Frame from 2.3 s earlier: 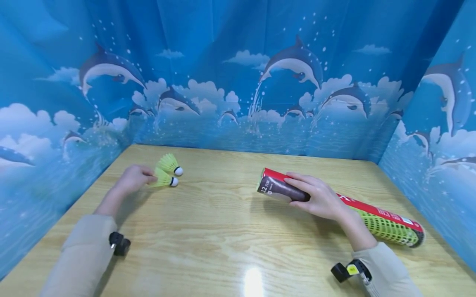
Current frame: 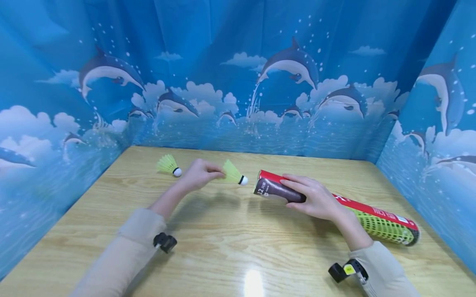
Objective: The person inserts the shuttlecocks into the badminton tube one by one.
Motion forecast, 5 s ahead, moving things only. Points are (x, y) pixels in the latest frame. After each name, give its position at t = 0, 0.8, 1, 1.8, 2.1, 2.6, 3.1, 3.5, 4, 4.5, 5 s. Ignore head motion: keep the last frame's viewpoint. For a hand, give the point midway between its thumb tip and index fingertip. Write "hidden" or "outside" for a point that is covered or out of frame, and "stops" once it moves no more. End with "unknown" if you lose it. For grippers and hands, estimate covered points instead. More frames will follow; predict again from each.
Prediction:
yellow shuttlecock: (234, 174) (249, 177) (252, 178) (254, 177) (255, 177) (255, 177) (256, 176) (257, 176) hidden hidden hidden
left hand: (224, 175) (242, 181) (245, 181) (249, 181) (249, 181) (248, 180) (249, 179) (252, 180) (258, 182) (260, 184) (256, 183)

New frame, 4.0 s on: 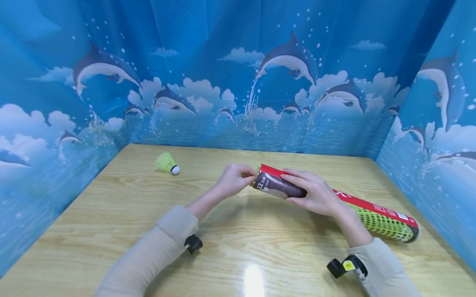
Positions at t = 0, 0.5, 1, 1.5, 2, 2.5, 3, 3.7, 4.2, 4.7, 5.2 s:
yellow shuttlecock: (167, 163) (167, 163) (167, 163) (167, 163) (167, 163) (167, 163) (167, 163) (167, 165) (170, 165) (183, 162) (196, 161)
left hand: (256, 180) (259, 182) (254, 181) (231, 170) (195, 157) (168, 149) (158, 153) (160, 160) (165, 163) (177, 159) (190, 160)

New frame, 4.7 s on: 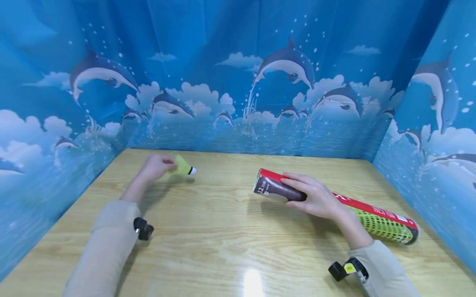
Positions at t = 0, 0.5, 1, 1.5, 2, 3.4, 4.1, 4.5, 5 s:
yellow shuttlecock: (183, 167) (196, 165) (212, 166) (230, 171) (243, 175) (251, 178) (253, 178) (253, 179) hidden
left hand: (175, 164) (188, 164) (204, 165) (222, 171) (235, 177) (246, 181) (248, 180) (250, 181) (253, 181)

